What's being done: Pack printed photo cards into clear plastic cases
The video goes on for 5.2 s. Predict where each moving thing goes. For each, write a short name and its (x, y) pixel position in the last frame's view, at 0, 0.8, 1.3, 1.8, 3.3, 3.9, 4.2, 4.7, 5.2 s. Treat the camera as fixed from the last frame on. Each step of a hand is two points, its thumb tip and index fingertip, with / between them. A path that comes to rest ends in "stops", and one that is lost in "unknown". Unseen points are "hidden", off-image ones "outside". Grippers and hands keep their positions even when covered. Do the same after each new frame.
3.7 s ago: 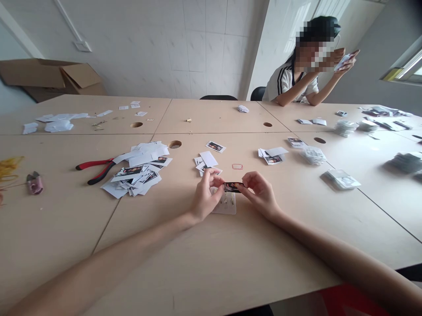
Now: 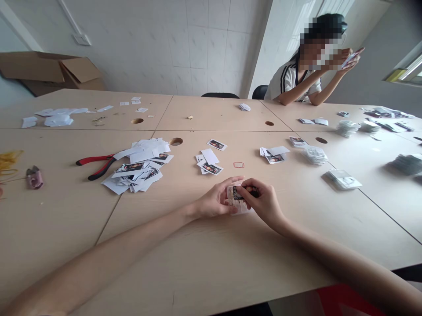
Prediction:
left hand: (242, 212)/(247, 178) (246, 209)/(257, 189) stops

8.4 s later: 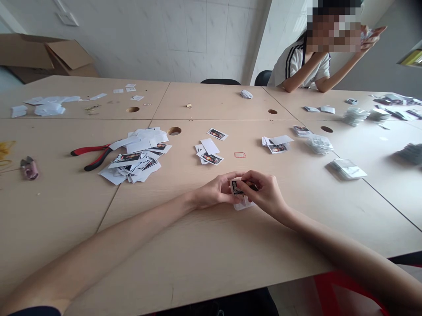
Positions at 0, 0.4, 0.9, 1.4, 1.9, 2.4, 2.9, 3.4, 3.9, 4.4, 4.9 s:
left hand: (244, 203)/(256, 176) (244, 202)/(255, 174) (243, 202)/(255, 175) (242, 203)/(254, 177) (245, 198)/(256, 176) (245, 197)/(256, 177) (245, 196)/(257, 175) (244, 196)/(257, 174) (244, 196)/(257, 176) (244, 193)/(256, 176) (241, 181)/(249, 167)

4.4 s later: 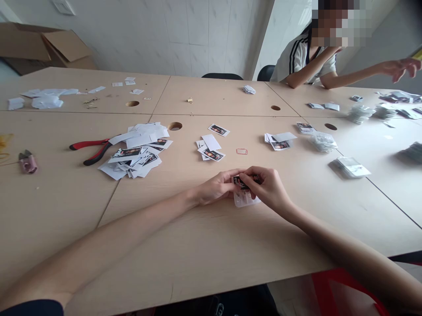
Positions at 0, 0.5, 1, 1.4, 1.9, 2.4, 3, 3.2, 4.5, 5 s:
left hand: (246, 190)/(258, 173) (243, 178)/(251, 164) (241, 174)/(252, 166) (246, 190)/(255, 167) (244, 192)/(253, 168) (244, 191)/(253, 167) (245, 192)/(255, 167) (245, 189)/(255, 167) (239, 172)/(251, 165) (240, 173)/(249, 165)

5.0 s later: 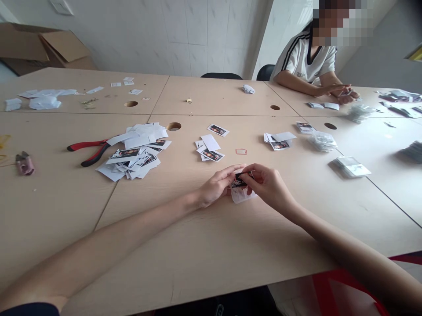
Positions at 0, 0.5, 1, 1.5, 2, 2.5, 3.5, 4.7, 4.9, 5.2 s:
right hand: (244, 177)/(240, 177) (246, 177)/(248, 182) (247, 175)/(251, 182) (247, 175)/(254, 183) (246, 175)/(252, 181) (245, 173)/(253, 180) (248, 174)/(255, 186) stops

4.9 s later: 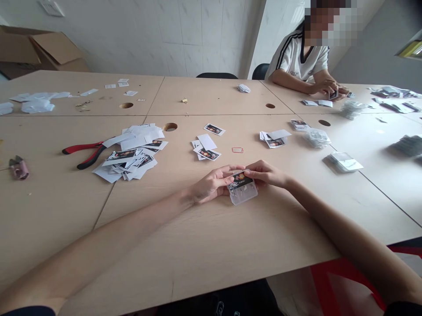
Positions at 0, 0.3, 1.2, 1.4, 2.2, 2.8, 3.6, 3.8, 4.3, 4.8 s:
dark printed photo card: (240, 180) (240, 180) (239, 176) (239, 178) (239, 179) (238, 178) (241, 173) (241, 174) (239, 172) (235, 168)
clear plastic compartment case: (242, 190) (242, 190) (244, 186) (244, 187) (244, 187) (243, 187) (244, 183) (244, 184) (242, 183) (240, 176)
left hand: (236, 178)/(246, 169) (234, 172)/(246, 169) (236, 180)/(244, 163) (236, 179)/(244, 164) (239, 178)/(246, 167) (237, 182)/(246, 166) (234, 174)/(243, 166) (234, 174)/(242, 167) (231, 171)/(241, 164) (233, 173)/(238, 162)
right hand: (245, 174)/(250, 184) (245, 174)/(251, 185) (238, 171)/(244, 180) (240, 168)/(244, 181) (244, 165)/(249, 181) (241, 168)/(246, 182) (247, 163)/(250, 179) (248, 162)/(247, 175) (247, 170)/(240, 177) (245, 165)/(237, 164)

